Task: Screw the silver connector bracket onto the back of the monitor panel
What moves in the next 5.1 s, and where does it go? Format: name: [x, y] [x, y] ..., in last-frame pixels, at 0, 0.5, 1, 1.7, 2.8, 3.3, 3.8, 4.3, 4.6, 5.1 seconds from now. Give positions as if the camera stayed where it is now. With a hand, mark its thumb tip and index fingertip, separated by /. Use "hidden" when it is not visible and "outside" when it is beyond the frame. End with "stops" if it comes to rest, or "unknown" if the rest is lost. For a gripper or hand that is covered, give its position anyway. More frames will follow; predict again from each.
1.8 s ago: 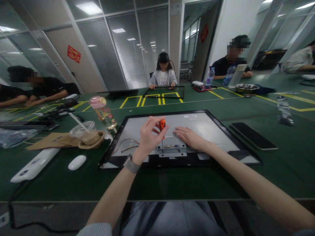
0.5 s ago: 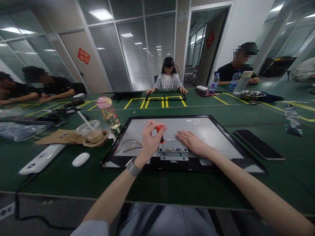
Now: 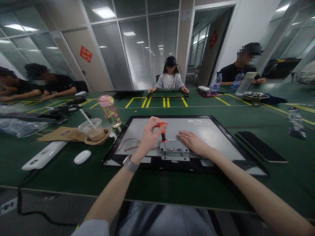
left hand: [165, 125]/[167, 125] [161, 121]/[167, 120] [165, 126]/[169, 122] [166, 126]/[172, 127] [168, 131]/[170, 126] [167, 127]/[169, 126] [168, 131]/[169, 126] [165, 128]/[170, 127] [167, 132]/[170, 128] [167, 132]/[170, 128]

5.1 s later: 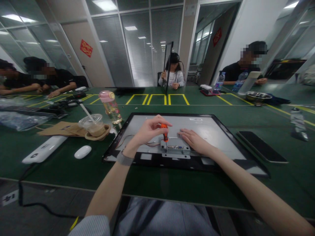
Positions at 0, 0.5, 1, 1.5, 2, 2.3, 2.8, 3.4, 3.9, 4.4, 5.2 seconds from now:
left hand: [169, 129]/[172, 126] [169, 127]/[173, 125] [170, 128]/[175, 126] [175, 133]/[174, 127] [172, 126]/[174, 126] [169, 122]/[173, 124] [171, 125]/[173, 128] [171, 124]/[173, 124] [170, 124]/[174, 124] [173, 126]/[172, 128] [167, 121]/[173, 119]

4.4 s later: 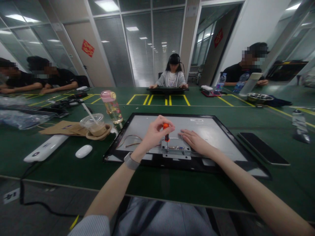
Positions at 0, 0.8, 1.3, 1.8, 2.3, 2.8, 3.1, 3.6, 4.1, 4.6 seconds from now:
left hand: [174, 127]/[173, 128] [169, 122]/[174, 119] [173, 125]/[173, 125] [166, 119]/[170, 122] [169, 122]/[172, 126] [171, 123]/[170, 126] [168, 120]/[172, 125] [170, 122]/[175, 124] [169, 121]/[175, 125] [168, 121]/[175, 121]

